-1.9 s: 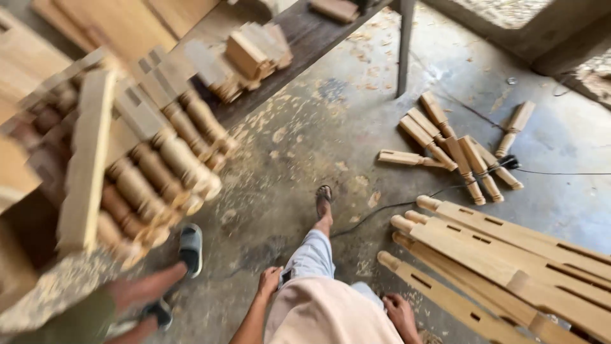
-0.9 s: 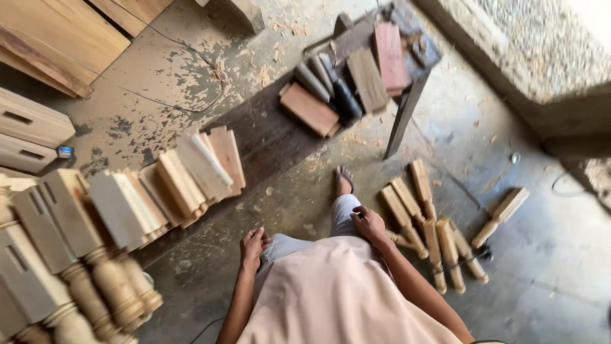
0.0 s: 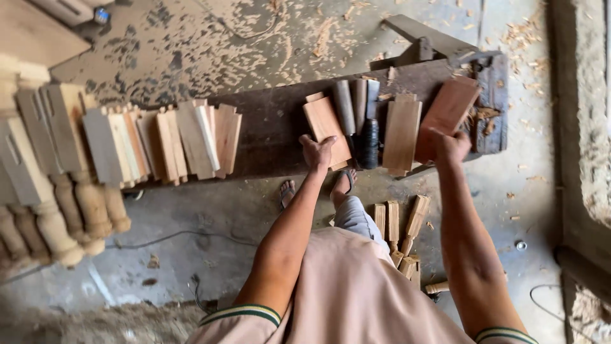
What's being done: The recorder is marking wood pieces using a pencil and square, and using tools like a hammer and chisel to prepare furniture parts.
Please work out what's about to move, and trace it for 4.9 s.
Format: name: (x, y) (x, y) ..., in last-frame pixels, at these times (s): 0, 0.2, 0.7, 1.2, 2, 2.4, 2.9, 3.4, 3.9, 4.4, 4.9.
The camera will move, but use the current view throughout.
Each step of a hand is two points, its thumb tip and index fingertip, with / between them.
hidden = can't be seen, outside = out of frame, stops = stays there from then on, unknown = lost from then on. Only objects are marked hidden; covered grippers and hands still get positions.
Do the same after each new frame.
reddish-brown tenoned wood piece: (447, 117) (470, 116) (331, 163) (331, 210) (308, 179) (320, 181) (323, 196) (332, 205) (316, 204) (288, 217) (242, 255)
salmon tenoned wood piece: (327, 129) (314, 137) hidden hidden hidden hidden hidden hidden hidden hidden hidden
orange-tan tenoned wood piece: (194, 139) (194, 139) (194, 139) (194, 139) (190, 140) (171, 149) (287, 187) (295, 195) (277, 206) hidden hidden
pinkish-tan tenoned wood piece: (227, 140) (227, 140) (227, 140) (227, 140) (227, 140) (227, 140) (227, 140) (230, 121) (223, 139) (254, 250) (223, 297)
pair of pale tenoned wood pieces: (207, 137) (207, 137) (207, 137) (209, 143) (192, 146) (154, 136) (240, 120) (268, 128) stops
left hand: (336, 137)/(313, 138) (314, 144)/(308, 138) (308, 161)/(317, 161) (222, 115)/(196, 78) (227, 113)/(224, 107) (196, 137)/(199, 120) (242, 146)/(223, 109) (249, 141)/(215, 114) (236, 160)/(208, 132) (258, 245)/(261, 230) (220, 299)/(236, 292)
right hand: (433, 128)/(449, 126) (457, 131)/(473, 128) (321, 175)/(325, 159) (322, 224)/(330, 199) (292, 195)/(300, 181) (311, 190)/(306, 176) (314, 204)/(310, 190) (323, 213)/(320, 200) (310, 212)/(306, 205) (271, 241)/(270, 222) (235, 271)/(239, 258)

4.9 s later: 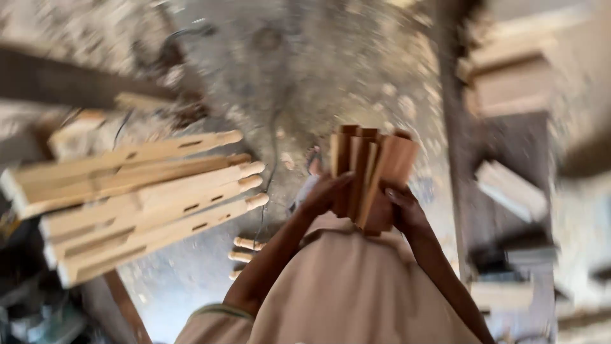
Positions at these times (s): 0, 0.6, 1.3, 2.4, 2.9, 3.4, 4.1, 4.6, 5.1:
reddish-brown tenoned wood piece: (380, 180) (242, 117) outside outside outside outside outside outside outside
pinkish-tan tenoned wood piece: (342, 170) (77, 111) hidden hidden hidden hidden hidden hidden hidden
left hand: (352, 176)/(353, 186) (241, 119)/(223, 112) outside outside outside outside outside outside outside
right hand: (392, 194)/(383, 181) (246, 120)/(250, 109) outside unknown

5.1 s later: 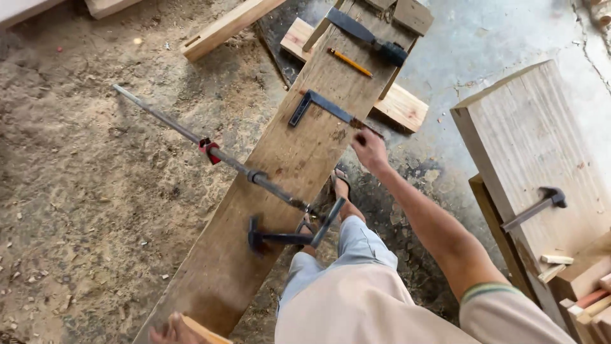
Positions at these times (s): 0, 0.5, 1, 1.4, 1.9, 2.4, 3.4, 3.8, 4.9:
reddish-brown tenoned wood piece: (200, 333) (192, 316) (180, 292) (167, 265) outside (196, 342) (213, 297) (234, 260) (232, 256)
try square with black handle: (327, 106) (330, 109) (321, 120) (205, 150) (132, 333) outside (173, 304) (190, 271) outside
yellow pencil: (350, 63) (342, 50) (349, 39) (373, 43) (355, 269) (227, 275) (229, 265) (250, 253) outside
wide chisel with black handle: (368, 37) (368, 37) (365, 34) (366, 44) (366, 276) (225, 243) (228, 237) (243, 223) (245, 218)
left hand: (181, 310)/(166, 305) (311, 109)/(298, 96) (301, 106)/(290, 101) (217, 171)/(209, 171) (137, 337)/outside outside (209, 300)/(202, 301) (222, 270)/(214, 268) outside
right hand: (351, 140)/(355, 138) (349, 73)/(348, 67) (364, 50)/(365, 50) (378, 73)/(385, 62) (342, 275)/(350, 251) (240, 282)/(248, 262) (245, 270)/(251, 253) (257, 259)/(268, 247) outside

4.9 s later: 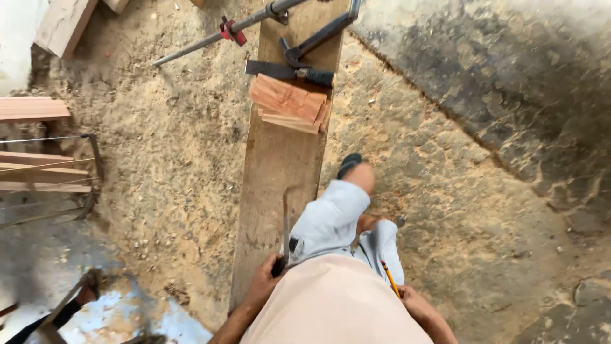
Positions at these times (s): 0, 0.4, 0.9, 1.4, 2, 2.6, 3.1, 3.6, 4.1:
reddish-brown tenoned wood piece: (288, 100) (288, 100) (288, 100) (288, 100) (278, 157) (274, 157) (271, 162) (273, 171) (270, 169)
orange-tan tenoned wood piece: hidden hidden hidden hidden (288, 111) (289, 125) (276, 136) (279, 147) (279, 147)
try square with black handle: (284, 234) (141, 167) (305, 161) (313, 185) (288, 225) (293, 223) stops
yellow pencil: (390, 278) (374, 284) (347, 217) (314, 211) (285, 224) (317, 173) (305, 156) (303, 171) (307, 168)
left hand: (290, 273)/(287, 265) (146, 222)/(141, 212) (282, 152)/(284, 159) (279, 131)/(278, 114) (276, 172)/(279, 139) (279, 139)/(280, 106) (267, 149)/(257, 121) (267, 158)/(269, 135) (249, 170)/(243, 151)
right hand: (385, 303)/(380, 301) (366, 297)/(362, 307) (336, 220)/(337, 221) (313, 213)/(322, 202) (292, 235)/(296, 222) (310, 180)/(318, 183) (289, 172)/(310, 153) (288, 185)/(308, 167) (298, 172)/(310, 160)

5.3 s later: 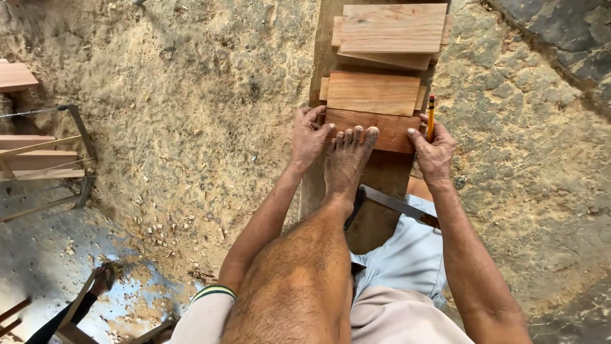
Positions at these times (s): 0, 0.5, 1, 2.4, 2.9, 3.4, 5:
reddish-brown tenoned wood piece: (372, 131) (370, 131) (368, 141) (550, 282) outside outside outside
yellow pencil: (431, 118) (438, 129) (432, 142) (550, 336) outside outside outside
left hand: (333, 126)/(325, 107) (330, 126)/(324, 109) (329, 133)/(321, 111) (306, 190)/(296, 179) (405, 160)/(382, 145) outside unknown
right hand: (411, 131)/(419, 116) (415, 138)/(425, 125) (420, 149)/(417, 152) (546, 325)/(536, 319) outside outside outside

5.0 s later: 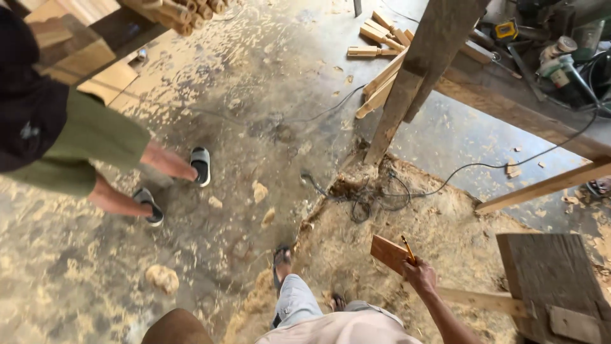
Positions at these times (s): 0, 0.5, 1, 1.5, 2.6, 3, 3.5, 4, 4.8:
reddish-brown tenoned wood piece: (393, 255) (367, 244) (361, 152) (363, 62) outside outside outside stops
yellow pencil: (409, 250) (379, 233) (364, 144) (376, 53) outside outside outside outside outside
right hand: (401, 262)/(406, 263) (370, 244)/(371, 242) (356, 145)/(364, 149) (367, 56)/(375, 63) outside outside outside outside outside

